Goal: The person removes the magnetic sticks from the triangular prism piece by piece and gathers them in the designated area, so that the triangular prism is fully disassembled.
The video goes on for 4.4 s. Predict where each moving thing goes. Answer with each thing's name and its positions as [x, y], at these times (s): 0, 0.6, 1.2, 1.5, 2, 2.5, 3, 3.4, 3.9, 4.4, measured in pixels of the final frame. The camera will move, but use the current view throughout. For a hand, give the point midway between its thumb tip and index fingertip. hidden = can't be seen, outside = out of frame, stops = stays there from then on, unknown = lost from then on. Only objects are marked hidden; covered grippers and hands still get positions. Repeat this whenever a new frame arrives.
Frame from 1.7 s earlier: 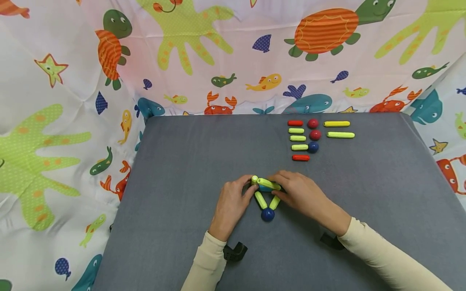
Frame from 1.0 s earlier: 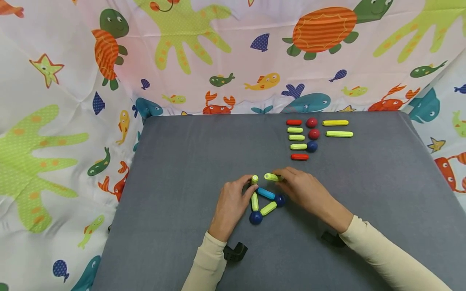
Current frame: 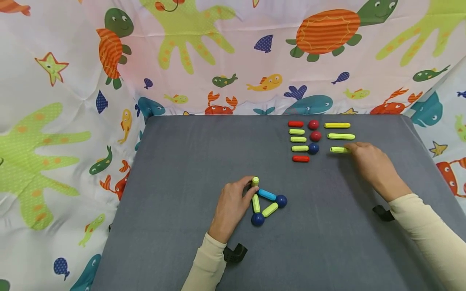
right hand: [348, 151] [350, 149] [321, 147] [307, 150] [306, 151] [309, 150] [311, 149] [289, 160] [261, 180] [259, 188]

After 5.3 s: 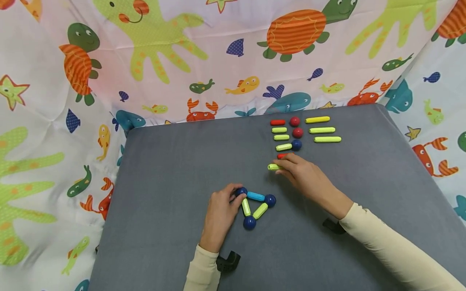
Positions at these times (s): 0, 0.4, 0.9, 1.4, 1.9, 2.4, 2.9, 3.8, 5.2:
short lime green magnetic stick: [275, 167] [284, 167] stops
dark blue magnetic ball: [270, 200] [270, 200] [270, 200] [270, 200] [269, 199] [269, 198] [268, 196] [276, 188] [304, 155]
right hand: [276, 170] [285, 169] [286, 169] [284, 171] [268, 200] [267, 200] [266, 198] [273, 190] [302, 155]

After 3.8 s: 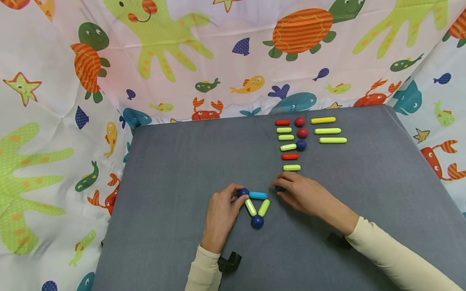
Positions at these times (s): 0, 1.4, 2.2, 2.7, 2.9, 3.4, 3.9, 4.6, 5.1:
dark blue magnetic ball: [280, 188] [309, 156] stops
short lime green magnetic stick: [264, 208] [264, 208] [264, 208] [264, 210] [264, 211] [265, 213] [269, 209] [288, 182] [289, 179]
dark blue magnetic ball: [257, 221] [257, 221] [257, 221] [257, 221] [257, 221] [256, 221] [261, 215] [261, 212] [262, 209]
short light blue magnetic stick: [258, 195] [258, 195] [258, 195] [258, 195] [258, 195] [253, 194] [249, 191] stops
right hand: [277, 190] [307, 156] [271, 203] [262, 218] [262, 216] [264, 215] [269, 209] [285, 184] [286, 181]

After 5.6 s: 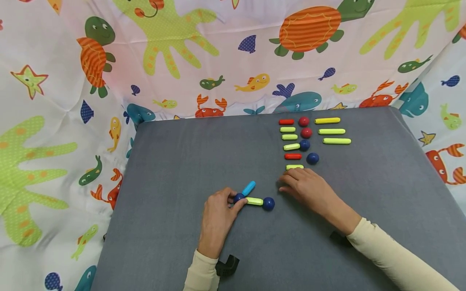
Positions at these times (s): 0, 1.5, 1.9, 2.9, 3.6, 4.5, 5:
dark blue magnetic ball: [269, 204] [280, 194] [301, 180] [317, 173] stops
right hand: [282, 186] [277, 195] [297, 182] [313, 174] [313, 173] [250, 193] [248, 195]

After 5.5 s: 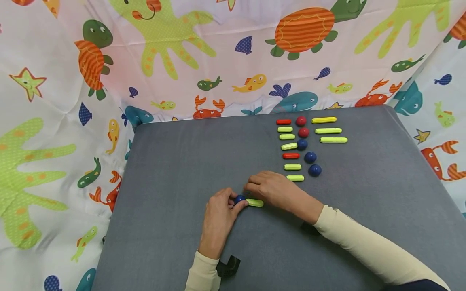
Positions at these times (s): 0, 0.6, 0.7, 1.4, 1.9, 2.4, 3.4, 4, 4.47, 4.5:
short light blue magnetic stick: hidden [288, 186] [292, 189] [293, 192] [299, 191] stops
short lime green magnetic stick: [255, 203] [255, 203] [255, 203] [255, 203] [255, 203] [251, 203] hidden [278, 198] [294, 204] [294, 204]
right hand: [251, 191] [287, 188] [291, 190] [292, 192] [261, 201] [250, 204] [250, 201] [278, 199] [293, 204] [294, 205]

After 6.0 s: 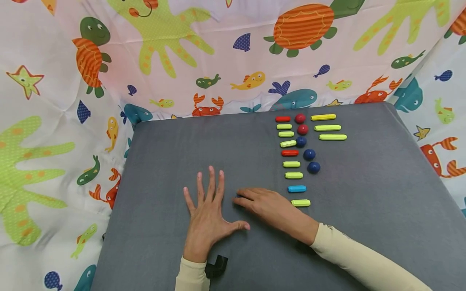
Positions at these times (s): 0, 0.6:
dark blue magnetic ball: [253, 197] [273, 191]
right hand: [242, 205] [272, 193]

